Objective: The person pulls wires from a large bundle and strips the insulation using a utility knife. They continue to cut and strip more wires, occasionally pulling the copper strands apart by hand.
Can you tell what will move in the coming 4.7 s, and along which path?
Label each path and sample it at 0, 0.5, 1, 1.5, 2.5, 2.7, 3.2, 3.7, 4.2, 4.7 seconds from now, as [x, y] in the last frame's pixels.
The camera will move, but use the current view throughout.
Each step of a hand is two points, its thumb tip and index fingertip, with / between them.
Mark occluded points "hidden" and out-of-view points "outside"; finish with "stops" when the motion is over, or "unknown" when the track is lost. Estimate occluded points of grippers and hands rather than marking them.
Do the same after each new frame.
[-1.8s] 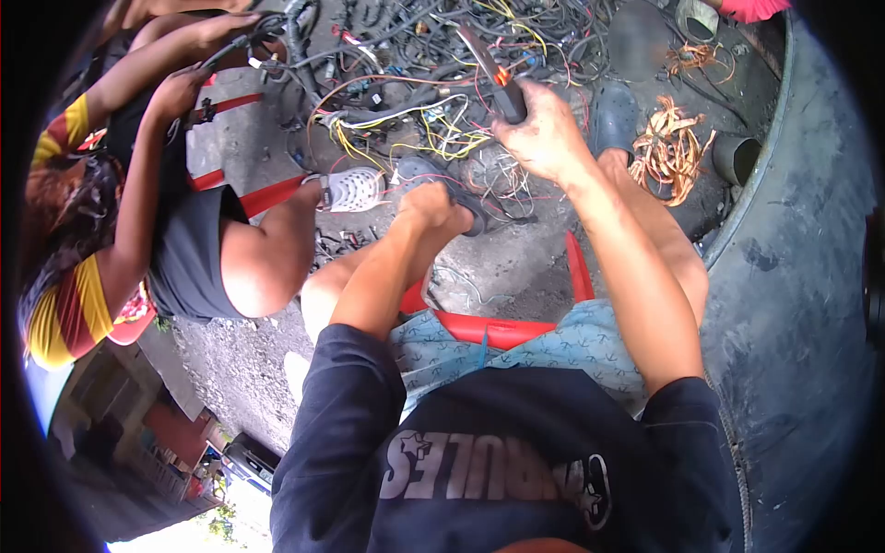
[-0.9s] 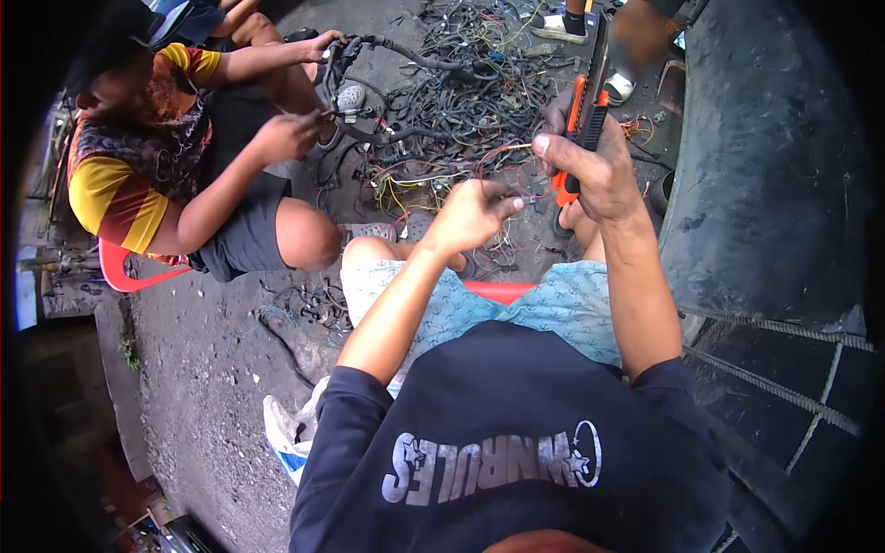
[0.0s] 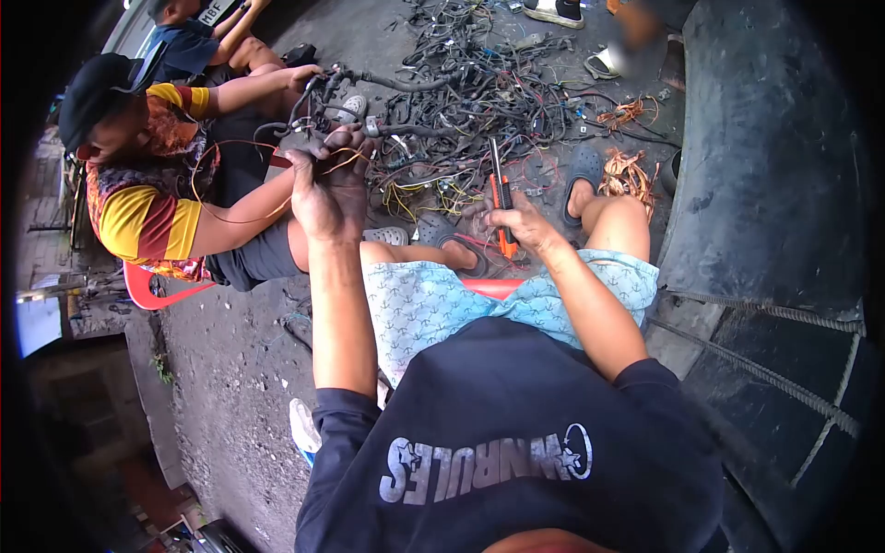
orange and black utility knife: [503, 205] [511, 206] [507, 199] [549, 156] [560, 161] [533, 180] [532, 182] [542, 171] [565, 71] [562, 50]
thin red insulated wire: [477, 241] [489, 242] [483, 247] [517, 183] [521, 180] [512, 188] [508, 186] [508, 186] [496, 120] [450, 113]
thin orange wire: [238, 147] [252, 150] [263, 147] [492, 199] [514, 206] stops
left hand: [290, 153]/[327, 155] [285, 152]/[314, 153] [303, 148]/[327, 145] [468, 208]/[460, 190] [454, 185]/[387, 169] [505, 200]/[502, 175] [492, 188]/[496, 192] [481, 191]/[483, 190] [442, 164]/[445, 166] [352, 179]/[348, 181]
right hand: [489, 216]/[488, 206] [501, 220]/[488, 207] [492, 212]/[485, 205] [526, 165]/[532, 164] [547, 166]/[554, 165] [516, 193]/[518, 185] [516, 197]/[518, 191] [540, 188]/[548, 180] [555, 65]/[566, 56] [557, 50]/[566, 42]

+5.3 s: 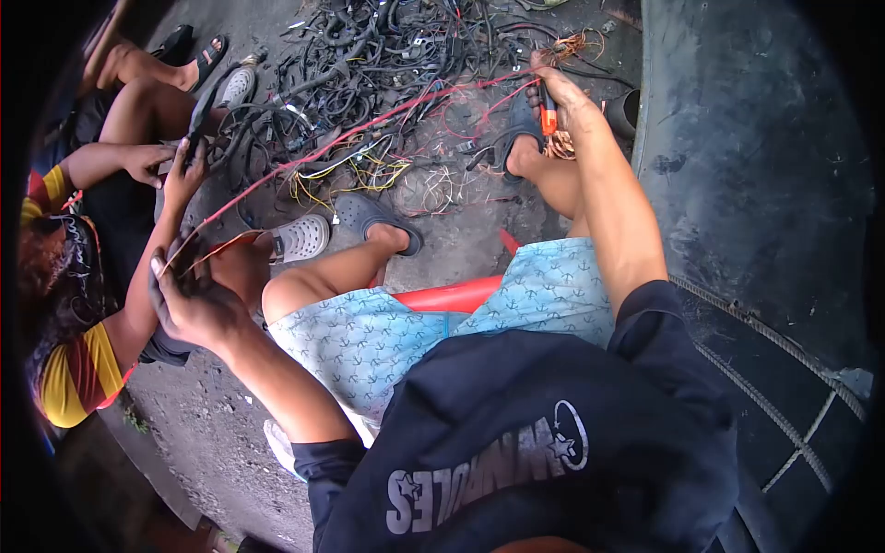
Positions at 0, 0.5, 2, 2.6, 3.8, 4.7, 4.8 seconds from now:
orange and black utility knife: [548, 102] [567, 87] [519, 98] [379, 228] [506, 210] [530, 208] [527, 215]
thin red insulated wire: [380, 119] [435, 105] [458, 106] [391, 198] [456, 167] [425, 179] [423, 184]
left hand: [159, 257]/[174, 238] [117, 305]/[137, 274] [247, 279]/[264, 294] [324, 351]/[334, 349] [424, 223]/[419, 229] [354, 197]/[350, 193] [349, 195]/[347, 192]
right hand: [531, 54]/[530, 78] [561, 57]/[554, 75] [494, 88]/[500, 90] [358, 243]/[353, 218] [479, 240]/[470, 209] [505, 191]/[519, 174] [497, 200]/[510, 178]

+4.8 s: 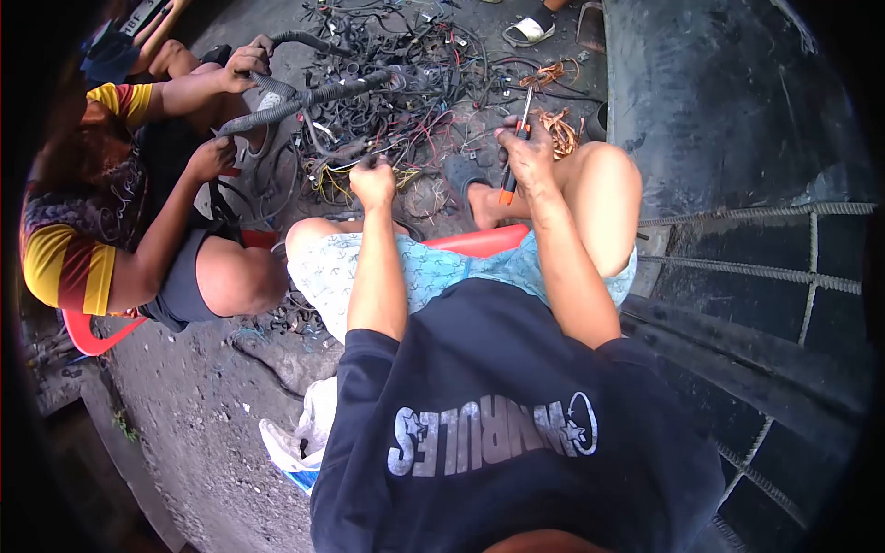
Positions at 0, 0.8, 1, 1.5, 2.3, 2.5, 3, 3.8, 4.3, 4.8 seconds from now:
orange and black utility knife: [519, 147] [411, 191] [386, 207] [395, 202] [437, 204] [439, 205] [440, 188] [413, 201] [413, 208] [422, 210]
thin red insulated wire: [442, 138] [404, 157] [401, 162] [409, 157] [403, 185] [412, 191] [407, 172] [415, 188] [410, 163] [425, 166]
left hand: [383, 156]/[380, 157] [370, 182]/[373, 188] [360, 198]/[362, 204] [358, 199]/[358, 214] [394, 211]/[390, 219] [413, 219]/[409, 213] [403, 207]/[398, 206] [388, 177]/[398, 176] [382, 180]/[393, 173] [395, 180]/[408, 180]
right hand: [497, 134]/[505, 123] [406, 198]/[403, 190] [383, 212]/[384, 213] [394, 202]/[395, 216] [436, 201]/[432, 205] [442, 197]/[436, 208] [440, 187]/[434, 197] [430, 196]/[413, 214] [433, 204]/[417, 223] [448, 192]/[412, 214]

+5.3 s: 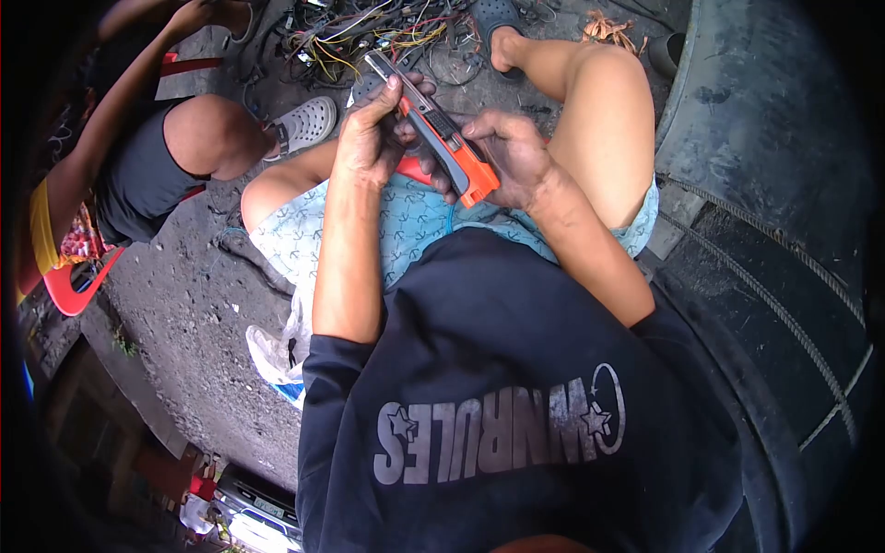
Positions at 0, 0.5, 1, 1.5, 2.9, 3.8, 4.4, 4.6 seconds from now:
orange and black utility knife: [436, 133] [442, 127] [440, 128] [434, 130] [435, 124] [432, 115] [430, 110] [425, 106]
left hand: [390, 75]/[413, 80] [404, 81]/[408, 92] [399, 79]/[403, 87] [391, 73]/[405, 85] [351, 65]/[377, 69] [405, 84]/[416, 98] [407, 83]/[417, 87] [403, 83]/[408, 80]
right hand: [472, 125]/[414, 135] [463, 118]/[429, 136] [458, 109]/[422, 135] [450, 112]/[417, 140] [434, 123]/[416, 121] [437, 120]/[419, 116] [433, 118]/[422, 114] [429, 129]/[420, 114]

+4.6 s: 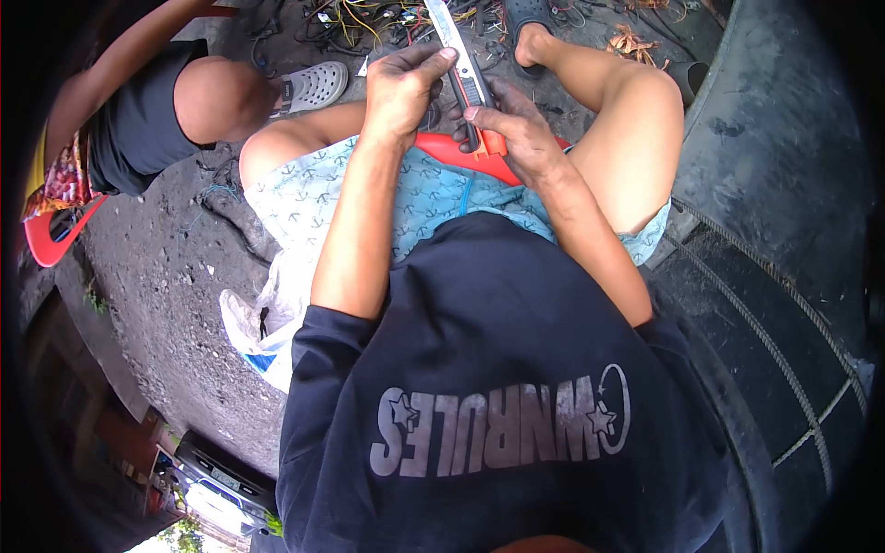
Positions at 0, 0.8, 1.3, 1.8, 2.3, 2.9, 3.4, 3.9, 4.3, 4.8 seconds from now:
orange and black utility knife: [469, 82] [465, 83] [468, 87] [462, 79] [456, 81] [440, 86] [445, 84] [476, 70] [488, 73] [474, 101]
thin red insulated wire: hidden hidden hidden hidden hidden hidden hidden [494, 50] [528, 36] [512, 28]
left hand: [451, 53]/[454, 52] [448, 51]/[449, 49] [444, 52]/[446, 50] [437, 44]/[444, 50] [430, 44]/[442, 48] [410, 39]/[419, 47] [413, 41]/[418, 56] [438, 52]/[421, 33] [444, 86]/[447, 70] [382, 61]/[362, 67]
right hand: [471, 105]/[460, 88] [474, 104]/[458, 94] [474, 103]/[455, 92] [478, 88]/[461, 96] [477, 105]/[448, 87] [459, 116]/[441, 95] [457, 105]/[454, 103] [478, 111]/[466, 87] [491, 87]/[468, 79] [475, 128]/[476, 108]

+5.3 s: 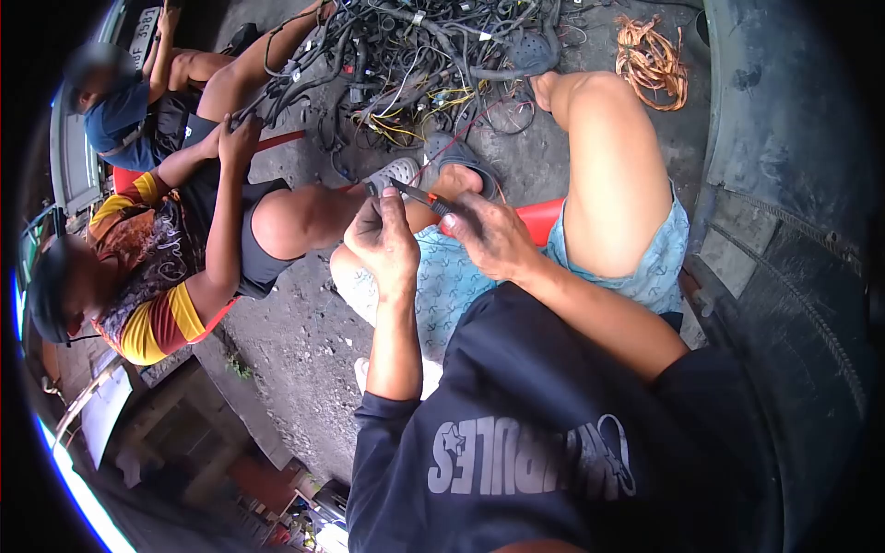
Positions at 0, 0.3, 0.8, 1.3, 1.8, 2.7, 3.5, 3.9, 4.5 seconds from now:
orange and black utility knife: [440, 206] [493, 156] [477, 146] [486, 146] [484, 156] [497, 154] [511, 149] [510, 149] [495, 146]
thin red insulated wire: [473, 122] [466, 128] [453, 202] [452, 214] [445, 217] [462, 209] [488, 205] [490, 198] [467, 202]
left hand: [387, 188]/[402, 217] [389, 186]/[398, 223] [439, 218]/[433, 231] [435, 231]/[435, 221] [413, 218]/[412, 224] [432, 193]/[424, 197] [470, 219]/[468, 222] [477, 214]/[469, 215] [461, 215]/[465, 201]
right hand: [449, 219]/[454, 212] [476, 173]/[479, 174] [452, 180]/[451, 171] [459, 186]/[468, 171] [460, 189]/[464, 173] [475, 192]/[477, 181] [489, 174]/[489, 163] [489, 173]/[488, 165] [469, 186]/[478, 170]

